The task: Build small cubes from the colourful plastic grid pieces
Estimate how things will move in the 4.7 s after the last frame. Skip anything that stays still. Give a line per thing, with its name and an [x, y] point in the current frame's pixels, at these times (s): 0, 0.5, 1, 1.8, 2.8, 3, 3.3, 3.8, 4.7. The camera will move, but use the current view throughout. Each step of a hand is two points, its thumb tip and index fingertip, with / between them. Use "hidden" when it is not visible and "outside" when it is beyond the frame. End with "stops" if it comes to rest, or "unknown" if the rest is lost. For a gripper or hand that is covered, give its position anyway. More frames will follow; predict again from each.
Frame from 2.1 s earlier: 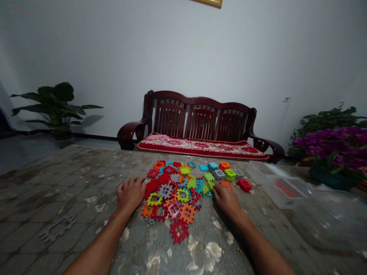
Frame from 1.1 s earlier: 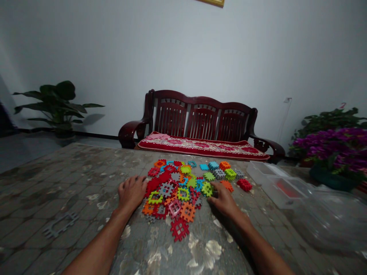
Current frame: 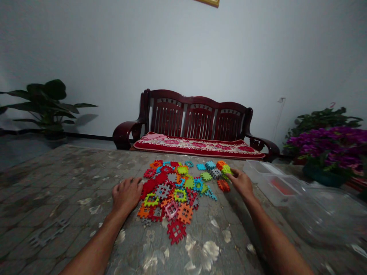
solid green grid piece: [204, 188] [204, 188] [204, 188] [203, 186] [203, 187] [202, 187] [199, 190] [200, 191] [205, 176]
right hand: [227, 173]/[230, 170] [229, 174]/[231, 171] [228, 175]/[229, 170] [203, 191]/[204, 184] [208, 188]/[205, 186] [208, 188]/[204, 185] [209, 196]/[201, 185] [205, 200]/[201, 183] [209, 179]/[208, 177]

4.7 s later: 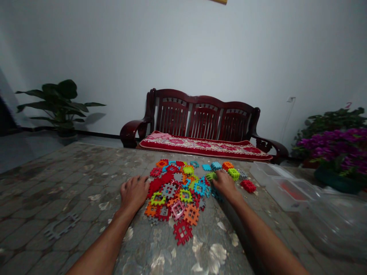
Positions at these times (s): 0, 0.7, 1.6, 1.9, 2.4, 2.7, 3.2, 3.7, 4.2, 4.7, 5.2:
blue open-frame grid piece: [200, 188] [199, 189] [212, 164] [206, 164] [205, 166] [204, 167] [203, 168] [205, 168] stops
right hand: [215, 179]/[214, 177] [202, 197]/[198, 183] [212, 167]/[214, 162] [205, 166]/[209, 163] [208, 168]/[204, 161] [208, 170]/[201, 162] [207, 172]/[200, 166] [203, 176]/[198, 173] [197, 188]/[193, 181] [193, 190]/[194, 185] [198, 183]/[198, 182]

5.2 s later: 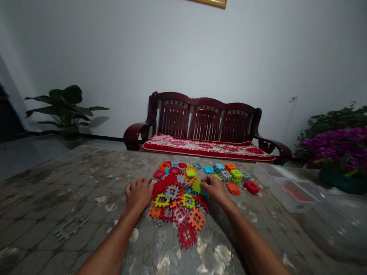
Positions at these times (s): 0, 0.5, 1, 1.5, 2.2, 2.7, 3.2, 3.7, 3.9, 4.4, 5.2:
solid green grid piece: [197, 186] [207, 185] [208, 185] [207, 186] [216, 178] [216, 177] stops
lime green grid piece: [191, 172] [191, 172] [191, 172] [191, 172] [191, 172] [191, 172] [191, 172] [191, 172] [191, 172] [191, 172] [195, 182]
right hand: [201, 185]/[201, 184] [205, 188]/[204, 183] [206, 191]/[205, 185] [206, 192]/[203, 186] [221, 183]/[218, 173] [218, 182]/[218, 176] [224, 186]/[220, 187] [221, 188]/[214, 185] [220, 189]/[213, 185] [197, 181]/[191, 172] [204, 181]/[199, 174]

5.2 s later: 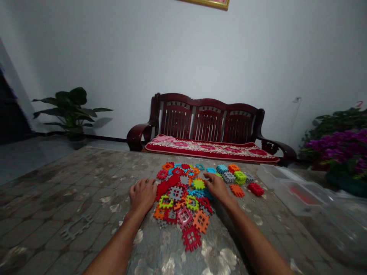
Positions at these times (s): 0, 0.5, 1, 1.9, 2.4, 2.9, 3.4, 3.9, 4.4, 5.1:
lime green grid piece: [198, 183] [198, 183] [235, 170] [240, 174] stops
orange window grid piece: [200, 182] [200, 182] [200, 182] [200, 182] [200, 181] [204, 179] [204, 185] [203, 184] [235, 164] [233, 167]
right hand: [207, 182]/[202, 175] [197, 189]/[200, 181] [234, 175]/[235, 168] [238, 176]/[237, 170] [204, 185]/[201, 179] [210, 178]/[205, 179] [204, 190]/[205, 182] [205, 190]/[204, 184] [236, 167]/[238, 161] [237, 167]/[237, 161]

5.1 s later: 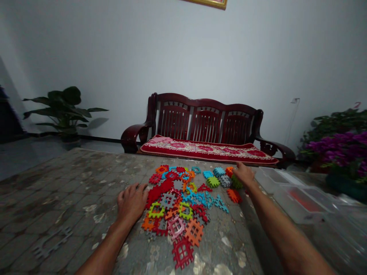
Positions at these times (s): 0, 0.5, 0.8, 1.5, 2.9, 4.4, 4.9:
blue grid piece: [201, 197] [201, 197] [203, 194] [195, 192] [196, 185] [207, 174] [207, 174]
right hand: [235, 170]/[235, 165] [203, 192]/[199, 189] [203, 200]/[199, 194] [192, 195]/[194, 195] [197, 192]/[198, 182] [210, 174]/[209, 170] [198, 173]/[197, 172]

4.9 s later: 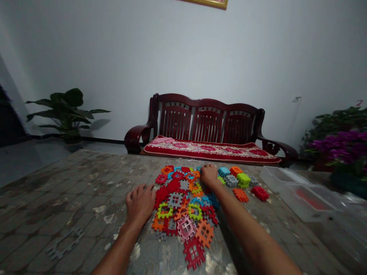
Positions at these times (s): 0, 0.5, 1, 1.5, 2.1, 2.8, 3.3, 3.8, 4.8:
light blue open-frame grid piece: [200, 168] [203, 167] [207, 184] [204, 190] [224, 168] hidden hidden hidden [225, 170]
right hand: [203, 173]/[201, 172] [204, 172]/[202, 170] [206, 187]/[203, 181] [202, 196]/[202, 183] [226, 171]/[228, 166] [211, 172]/[214, 168] unknown

